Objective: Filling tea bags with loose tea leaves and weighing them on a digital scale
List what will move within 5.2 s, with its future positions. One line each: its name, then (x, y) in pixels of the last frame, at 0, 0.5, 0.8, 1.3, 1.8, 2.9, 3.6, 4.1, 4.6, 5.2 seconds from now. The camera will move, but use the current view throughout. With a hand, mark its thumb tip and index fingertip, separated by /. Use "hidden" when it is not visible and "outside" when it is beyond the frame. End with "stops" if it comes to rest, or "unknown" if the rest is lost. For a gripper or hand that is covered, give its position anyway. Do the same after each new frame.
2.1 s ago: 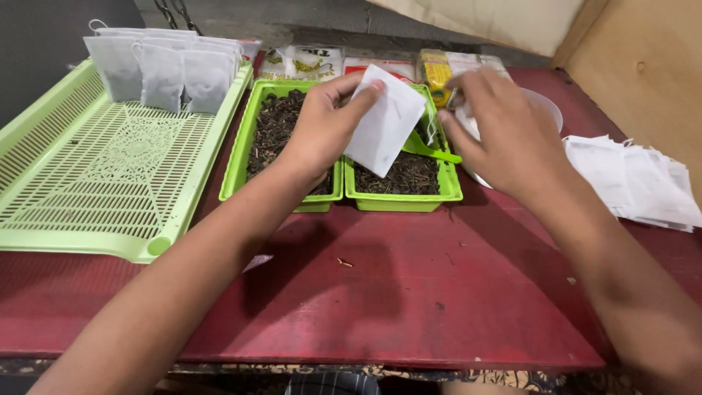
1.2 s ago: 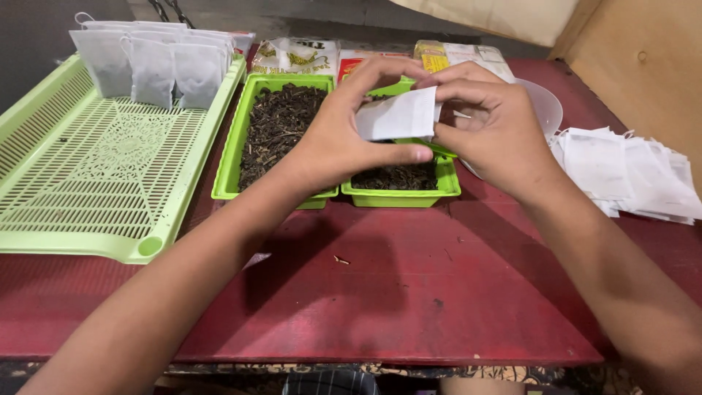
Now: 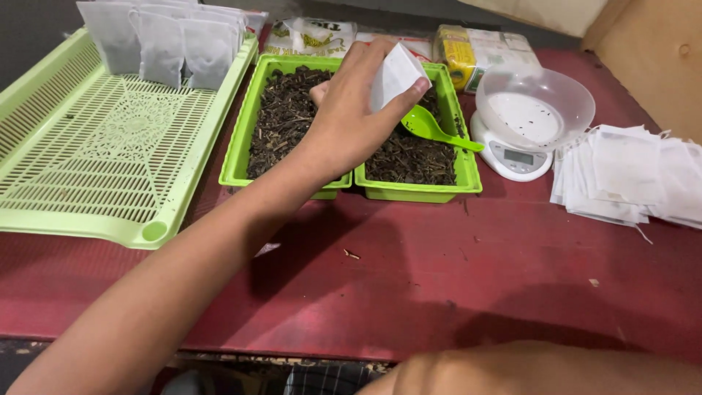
white drawstring tea bag: (396, 79) (396, 80) (393, 81) (395, 86) (387, 78) (380, 72) (383, 73) (385, 73) (384, 78) (383, 79)
green plastic spoon: (434, 131) (434, 131) (434, 131) (433, 124) (425, 137) (418, 147) (445, 128) (443, 144) (462, 121) (434, 141)
left hand: (423, 84)/(408, 61) (422, 81)/(400, 71) (421, 82)/(404, 69) (428, 89)/(405, 66) (410, 77)/(388, 86) (403, 68)/(382, 72) (406, 69)/(387, 69) (406, 69)/(391, 73) (408, 76)/(392, 85) (408, 77)/(391, 85)
right hand: outside/(508, 391) outside (452, 119)/(488, 110) (469, 134)/(483, 128) (455, 129)/(453, 136) (463, 131)/(442, 125) (469, 122)/(472, 114) (458, 136)/(460, 131) (490, 110)/(479, 106) (459, 137)/(444, 133)

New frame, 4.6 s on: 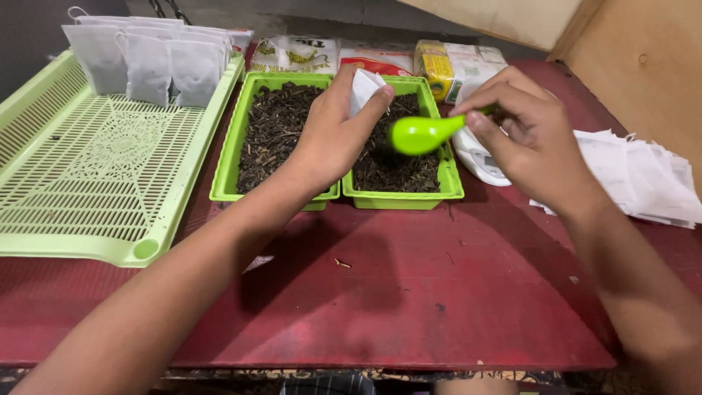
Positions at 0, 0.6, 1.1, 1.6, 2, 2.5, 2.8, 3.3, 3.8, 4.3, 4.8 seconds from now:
white drawstring tea bag: (365, 91) (364, 92) (359, 91) (356, 89) (351, 86) (354, 86) (356, 87) (357, 89) (351, 85) (347, 85) (353, 89)
green plastic spoon: (439, 131) (416, 149) (404, 116) (401, 107) (409, 117) (420, 140) (426, 130) (436, 131) (391, 125) (392, 110) (417, 117)
left hand: (388, 89)/(373, 98) (388, 90)/(372, 98) (382, 89)/(365, 93) (379, 85)/(363, 96) (373, 80)/(362, 91) (375, 81)/(362, 92) (378, 82)/(365, 94) (379, 84)/(365, 98) (372, 80)/(360, 93) (366, 78)/(359, 85) (374, 84)/(367, 90)
right hand: (465, 119)/(455, 115) (440, 144)/(425, 141) (435, 122)/(430, 123) (432, 112)/(432, 115) (416, 133)/(440, 141) (439, 153)/(445, 154) (451, 140)/(457, 136) (478, 120)/(460, 125) (416, 139)/(413, 145) (415, 119)/(399, 111) (438, 126)/(437, 119)

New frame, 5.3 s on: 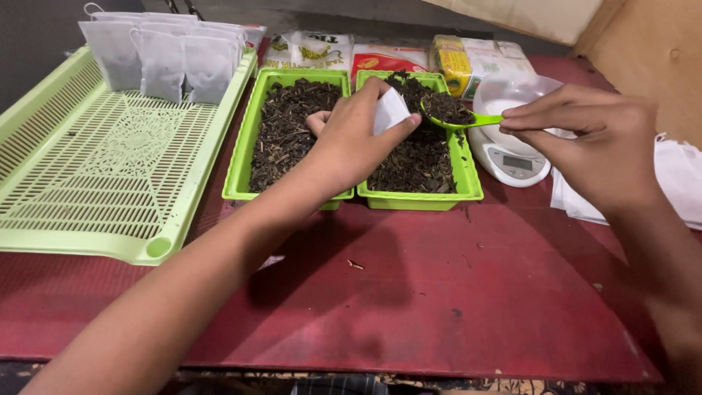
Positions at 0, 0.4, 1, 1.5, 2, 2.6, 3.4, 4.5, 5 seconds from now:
white drawstring tea bag: (391, 112) (396, 124) (407, 142) (412, 145) (413, 141) (411, 137) (421, 141) stops
green plastic spoon: (465, 117) (468, 124) (465, 134) (468, 126) (465, 130) (464, 127) (463, 128) (453, 138) (456, 123)
left hand: (418, 116)/(392, 105) (420, 143)/(399, 117) (430, 176)/(420, 128) (433, 180)/(434, 115) (435, 173)/(433, 103) (413, 162)/(424, 106) (434, 173)/(444, 114) (423, 161)/(431, 127) (438, 118)/(444, 119)
right hand: (504, 125)/(506, 117) (510, 127)/(512, 120) (498, 128)/(493, 130) (503, 121)/(482, 121) (495, 123)/(476, 124) (484, 125)/(478, 121) (494, 126)/(479, 120) (486, 144)/(472, 146) (504, 128)/(496, 139)

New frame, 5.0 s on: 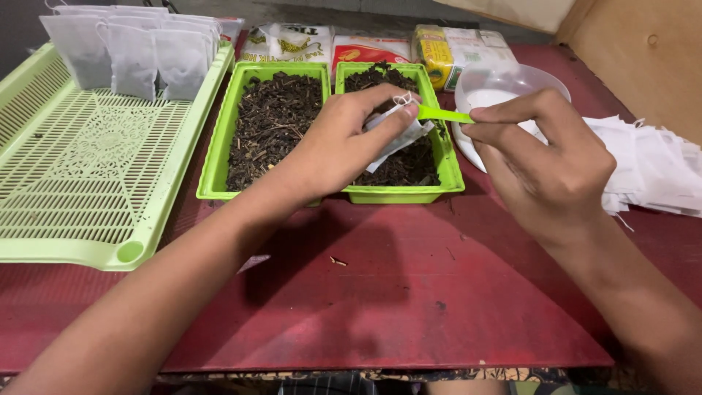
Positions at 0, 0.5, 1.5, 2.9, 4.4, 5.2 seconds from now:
white drawstring tea bag: (395, 134) (395, 124) (382, 115) (380, 120) (385, 122) (415, 135)
green plastic spoon: (430, 113) (432, 95) (457, 73) (478, 74) (450, 151) (450, 151)
left hand: (412, 108)/(420, 109) (411, 109)/(412, 114) (397, 98)/(395, 89) (394, 100)/(384, 87) (409, 119)/(398, 98) (422, 127)/(405, 111)
right hand: (478, 117)/(471, 129) (511, 107)/(487, 110) (525, 83)/(518, 95) (536, 88)/(528, 94) (440, 149)/(419, 124) (460, 123)/(458, 125)

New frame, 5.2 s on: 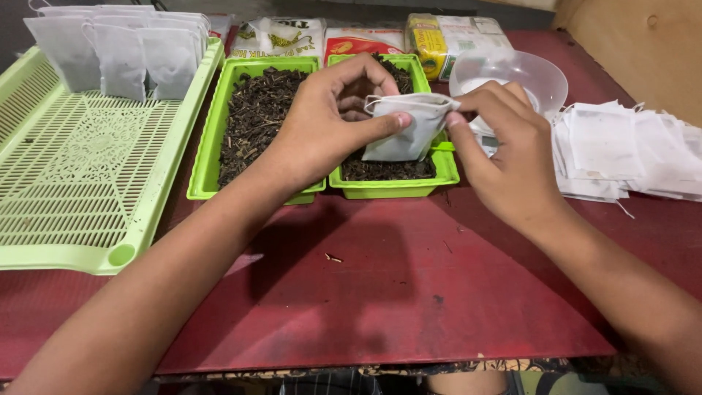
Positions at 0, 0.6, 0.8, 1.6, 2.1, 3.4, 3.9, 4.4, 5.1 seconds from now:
white drawstring tea bag: (405, 127) (401, 140) (397, 131) (396, 135) (401, 138) (422, 113) (441, 89) (424, 78) (412, 92)
left hand: (411, 119)/(393, 103) (416, 123)/(409, 122) (412, 112)/(405, 112) (415, 118)/(411, 110) (408, 118)/(406, 115) (418, 129)/(416, 117) (421, 139)/(391, 142) (416, 131)/(404, 127) (423, 142)/(420, 128)
right hand: (450, 114)/(448, 116) (433, 130)/(440, 93) (431, 133)/(427, 101) (425, 138)/(433, 135) (429, 138)/(440, 136) (435, 129)/(449, 130) (431, 132)/(434, 117) (435, 130)/(431, 145) (430, 143)/(432, 137)

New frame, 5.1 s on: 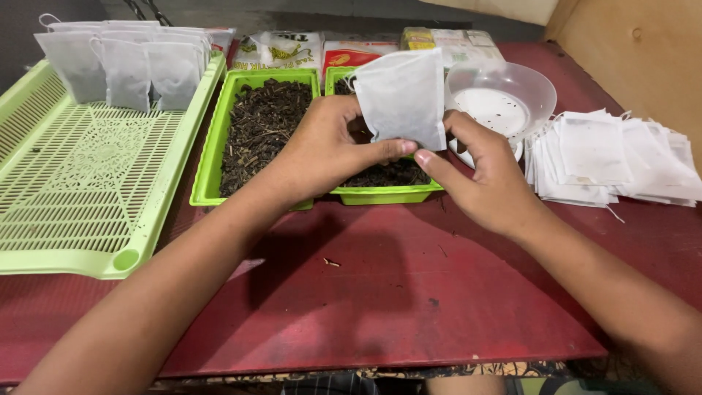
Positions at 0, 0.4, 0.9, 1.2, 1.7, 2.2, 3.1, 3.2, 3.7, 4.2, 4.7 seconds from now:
white drawstring tea bag: (404, 102) (414, 109) (425, 125) (426, 127) (426, 132) (426, 140) (418, 150) (417, 154) (416, 114) (417, 124) (425, 128)
left hand: (414, 149)/(412, 136) (417, 150)/(416, 139) (417, 145)/(412, 149) (421, 145)/(419, 143) (417, 137)/(405, 147) (418, 143)/(401, 152) (416, 145)/(406, 147) (413, 148)/(406, 151) (412, 119)/(397, 114) (408, 119)/(401, 120) (406, 109)/(398, 117)
right hand: (422, 150)/(424, 144) (428, 139)/(423, 128) (428, 141)/(421, 113) (430, 140)/(422, 113) (430, 141)/(427, 106) (430, 138)/(426, 113) (433, 138)/(432, 141) (441, 146)/(430, 143) (421, 143)/(419, 118) (441, 124)/(449, 146) (460, 113)/(460, 136)

